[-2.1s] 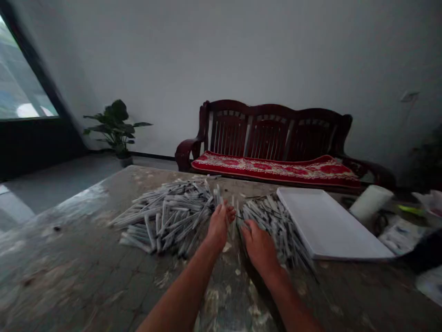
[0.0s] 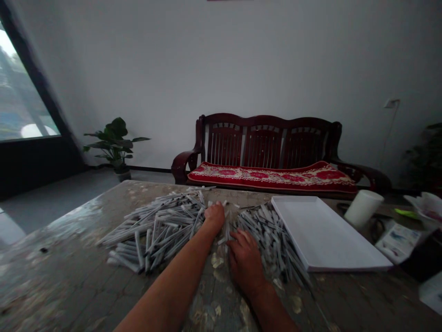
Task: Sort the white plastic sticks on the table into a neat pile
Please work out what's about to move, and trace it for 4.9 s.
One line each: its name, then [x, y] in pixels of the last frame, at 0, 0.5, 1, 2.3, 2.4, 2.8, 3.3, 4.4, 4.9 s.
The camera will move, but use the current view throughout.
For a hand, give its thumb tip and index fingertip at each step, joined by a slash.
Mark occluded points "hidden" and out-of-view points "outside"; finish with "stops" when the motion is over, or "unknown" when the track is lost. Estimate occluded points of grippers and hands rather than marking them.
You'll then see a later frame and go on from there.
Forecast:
white plastic stick: hidden [211, 214] [203, 221] [214, 220] [215, 219] [214, 218] hidden hidden hidden
grey-white plastic stick with dark tip: hidden hidden hidden [229, 245] [227, 248] [236, 237] hidden hidden hidden
left hand: [219, 211]/[219, 208] [227, 225]/[226, 231] [199, 219]/[202, 222] [222, 224]/[227, 226] [220, 223]/[222, 226] [218, 219]/[220, 218] [207, 229]/[214, 220] [210, 232]/[216, 226] [242, 236]/[236, 229]
right hand: [234, 249]/[225, 244] [238, 240]/[233, 232] [245, 239]/[244, 246] [230, 243]/[226, 258] [226, 247]/[225, 262] [239, 239]/[237, 238] [218, 264]/[212, 248] [237, 244]/[231, 240] [247, 234]/[243, 229]

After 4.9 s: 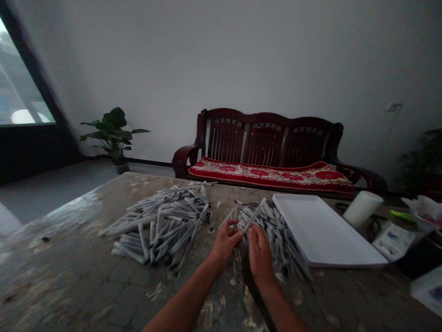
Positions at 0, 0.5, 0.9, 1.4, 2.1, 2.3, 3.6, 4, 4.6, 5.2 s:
white plastic stick: [227, 219] [223, 218] [219, 219] [220, 220] [220, 221] [220, 221] [218, 219] [215, 217] [228, 215] [224, 214]
grey-white plastic stick with dark tip: [254, 215] [248, 222] [249, 225] [250, 226] [248, 229] [250, 228] [249, 224] [266, 223] [251, 227] [238, 231]
left hand: [246, 232]/[240, 224] [236, 223]/[236, 224] [236, 223]/[234, 225] [237, 225]/[235, 225] [236, 224]/[234, 224] [236, 224]/[234, 224] [234, 221]/[231, 223] [216, 211]/[215, 216] [236, 231]/[240, 229] [233, 218]/[235, 224]
right hand: [250, 230]/[245, 225] [250, 230]/[243, 236] [250, 229]/[245, 240] [252, 228]/[247, 239] [248, 231]/[246, 231] [250, 229]/[247, 233] [250, 230]/[247, 225] [269, 225]/[266, 225] [251, 231]/[246, 226] [237, 231]/[235, 244]

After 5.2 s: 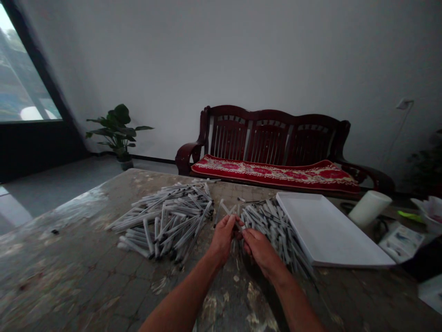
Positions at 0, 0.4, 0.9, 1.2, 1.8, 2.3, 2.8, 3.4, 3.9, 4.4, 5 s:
grey-white plastic stick with dark tip: [241, 229] [234, 224] [233, 236] hidden hidden hidden hidden hidden hidden hidden hidden
left hand: [237, 215]/[238, 221] [230, 212]/[230, 219] [236, 214]/[233, 222] [217, 210]/[217, 215] [227, 218]/[230, 213] [221, 217]/[221, 213] [232, 215]/[227, 212] [233, 222]/[231, 223] [236, 219]/[232, 225] [236, 219]/[233, 226] [235, 218]/[233, 222]
right hand: [241, 228]/[238, 241] [238, 232]/[236, 235] [231, 229]/[230, 247] [231, 241]/[230, 247] [240, 234]/[235, 228] [230, 245]/[225, 234] [240, 240]/[236, 235] [243, 232]/[242, 241] [245, 232]/[242, 234] [249, 232]/[246, 231] [250, 230]/[248, 227]

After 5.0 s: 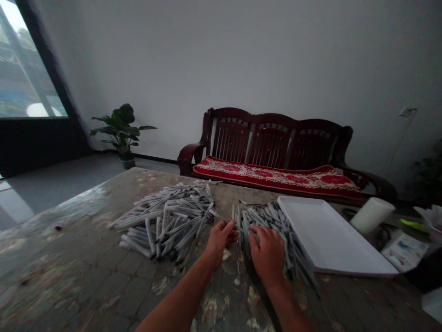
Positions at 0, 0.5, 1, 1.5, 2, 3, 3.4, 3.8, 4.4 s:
white plastic stick: [220, 216] [211, 214] [221, 215] [232, 216] [230, 214] hidden hidden hidden hidden
grey-white plastic stick with dark tip: [250, 231] [268, 228] [270, 223] [244, 229] [244, 237] hidden hidden hidden hidden
white plastic stick: hidden hidden hidden hidden hidden hidden hidden [227, 216] [246, 234]
left hand: [237, 220]/[235, 224] [218, 210]/[217, 213] [238, 232]/[242, 228] [236, 218]/[239, 218] [241, 221]/[240, 226] [224, 223]/[226, 215] [207, 221]/[211, 218] [220, 220]/[225, 215] [242, 233]/[245, 232]
right hand: [252, 233]/[249, 230] [272, 230]/[270, 230] [269, 227]/[267, 216] [251, 228]/[249, 239] [245, 233]/[242, 243] [234, 248]/[228, 233] [233, 249]/[230, 237] [254, 232]/[250, 220] [255, 232]/[250, 244]

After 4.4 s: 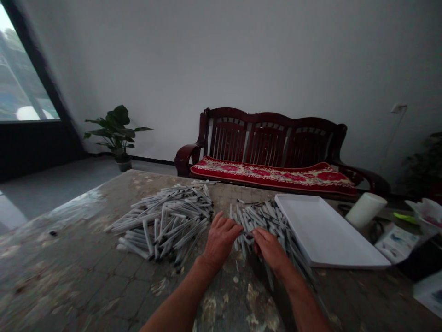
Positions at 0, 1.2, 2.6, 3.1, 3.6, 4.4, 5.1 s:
white plastic stick: [244, 232] [226, 223] hidden hidden hidden hidden hidden
white plastic stick: hidden hidden hidden [227, 211] [216, 209] stops
left hand: [241, 232]/[243, 230] [218, 214]/[217, 215] [197, 228]/[197, 223] [224, 225]/[226, 223] [235, 230]/[239, 227] [227, 214]/[227, 220] [237, 228]/[241, 227]
right hand: [253, 230]/[248, 242] [248, 237]/[244, 236] [251, 233]/[247, 225] [243, 239]/[234, 230] [249, 231]/[243, 227] [247, 234]/[243, 234] [255, 227]/[254, 217]

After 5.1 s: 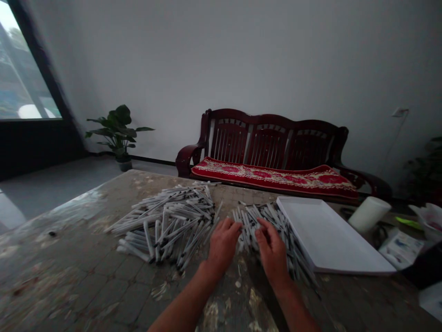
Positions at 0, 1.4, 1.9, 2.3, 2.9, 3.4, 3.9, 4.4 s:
left hand: [239, 231]/[243, 230] [235, 219]/[235, 227] [236, 220]/[237, 227] [236, 221]/[236, 226] [237, 221]/[236, 226] [237, 221]/[236, 227] [234, 218]/[231, 225] [221, 213]/[219, 220]
right hand: [258, 230]/[257, 220] [254, 229]/[251, 234] [254, 230]/[253, 230] [255, 229]/[252, 227] [253, 227]/[251, 234] [254, 228]/[251, 230] [258, 230]/[254, 223] [270, 229]/[267, 231]

